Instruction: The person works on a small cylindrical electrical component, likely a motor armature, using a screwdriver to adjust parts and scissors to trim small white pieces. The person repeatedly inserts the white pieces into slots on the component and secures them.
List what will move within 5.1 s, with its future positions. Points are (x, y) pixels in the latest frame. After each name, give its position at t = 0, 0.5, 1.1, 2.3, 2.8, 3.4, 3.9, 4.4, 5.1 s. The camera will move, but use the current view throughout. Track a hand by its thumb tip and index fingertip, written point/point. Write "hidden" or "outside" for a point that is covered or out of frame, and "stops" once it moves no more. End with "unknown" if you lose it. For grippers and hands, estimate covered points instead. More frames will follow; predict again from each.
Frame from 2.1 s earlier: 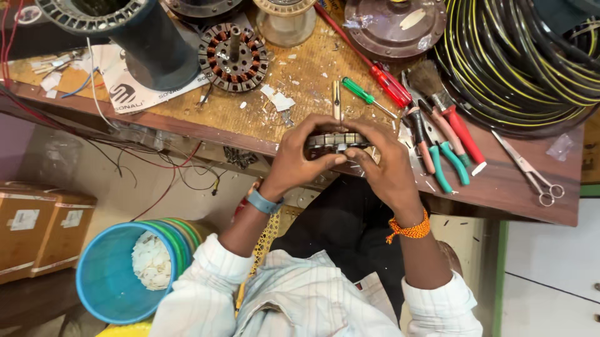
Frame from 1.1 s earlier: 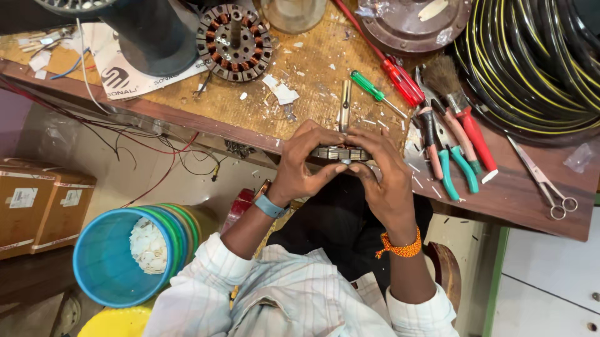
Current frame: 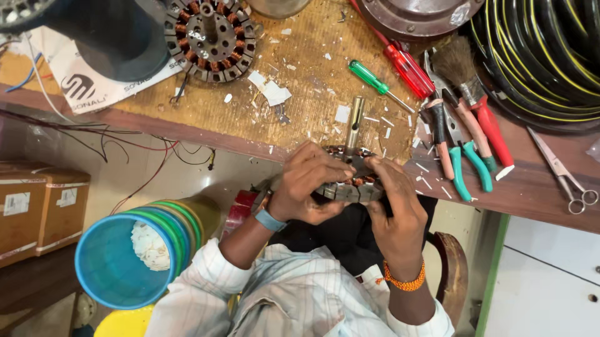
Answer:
motor armature with copper windings and shaft: (350, 177) (353, 180) (354, 179) (349, 173) (346, 174) (337, 172) (337, 134) (360, 147) (355, 134)
green-handled screwdriver: (380, 85) (380, 85) (380, 85) (380, 85) (380, 85) (380, 85) (380, 85) (380, 85) (479, 155)
left hand: (346, 199)/(343, 177) (350, 204)/(348, 179) (355, 199)/(351, 177) (329, 202)/(352, 176) (325, 203)/(348, 179) (332, 185)/(331, 154) (344, 172)/(321, 135) (351, 157)/(356, 134) (346, 146)/(348, 117)
right hand: (369, 198)/(375, 162) (370, 204)/(368, 176) (375, 197)/(378, 168) (361, 193)/(369, 173) (359, 195)/(366, 176) (358, 177)/(365, 157) (340, 191)/(349, 173) (397, 109)/(399, 80) (428, 160)/(464, 123)

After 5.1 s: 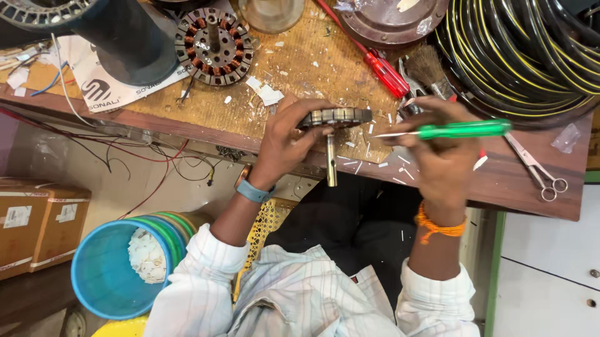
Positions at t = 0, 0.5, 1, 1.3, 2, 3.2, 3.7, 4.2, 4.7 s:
green-handled screwdriver: (444, 131) (394, 125) (381, 134) (375, 147) (393, 121) (322, 160) (328, 158) (325, 140) (323, 137)
left hand: (328, 130)/(328, 103) (330, 136)/(331, 109) (326, 138)/(331, 111) (328, 137)/(333, 109) (313, 130)/(324, 108) (310, 132)/(321, 106) (308, 137)/(332, 99) (316, 136)/(343, 105) (312, 135)/(342, 104)
right hand: (397, 133)/(423, 99) (367, 130)/(385, 117) (355, 132)/(367, 125) (351, 136)/(360, 132) (399, 114)/(391, 103) (334, 152)/(326, 139) (335, 142)/(328, 130) (325, 143)/(317, 133) (324, 140)/(315, 133)

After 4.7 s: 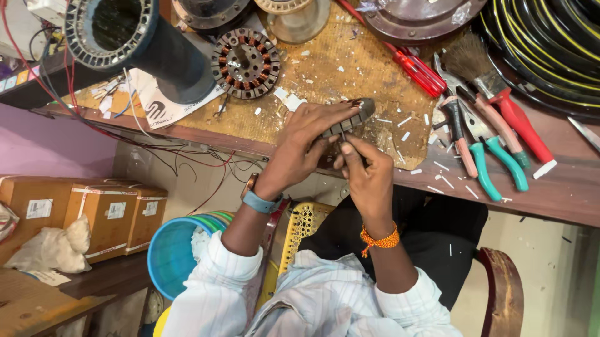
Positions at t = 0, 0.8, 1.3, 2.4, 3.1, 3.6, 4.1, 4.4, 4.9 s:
motor armature with copper windings and shaft: (346, 119) (339, 119) (335, 129) (340, 129) (342, 114) (339, 114) (340, 116) (347, 112) (344, 113)
green-handled screwdriver: (345, 141) (365, 120) (381, 103) stops
small white insulation piece: hidden hidden (352, 125) (385, 77) (397, 147) (376, 141) (356, 136) (362, 117) (355, 122)
left hand: (329, 140)/(354, 108) (335, 140)/(322, 92) (345, 156)/(322, 90) (343, 160)/(333, 107) (346, 122)/(315, 61) (342, 123)/(322, 68) (335, 123)/(342, 97) (345, 121)/(348, 97) (344, 125)/(346, 97)
right hand: (343, 145)/(336, 138) (410, 126)/(408, 118) (363, 134)/(352, 115) (397, 72)/(396, 72) (406, 140)/(399, 134) (367, 130)/(355, 124) (365, 130)/(356, 125) (371, 113)/(372, 111) (368, 120)/(359, 119)

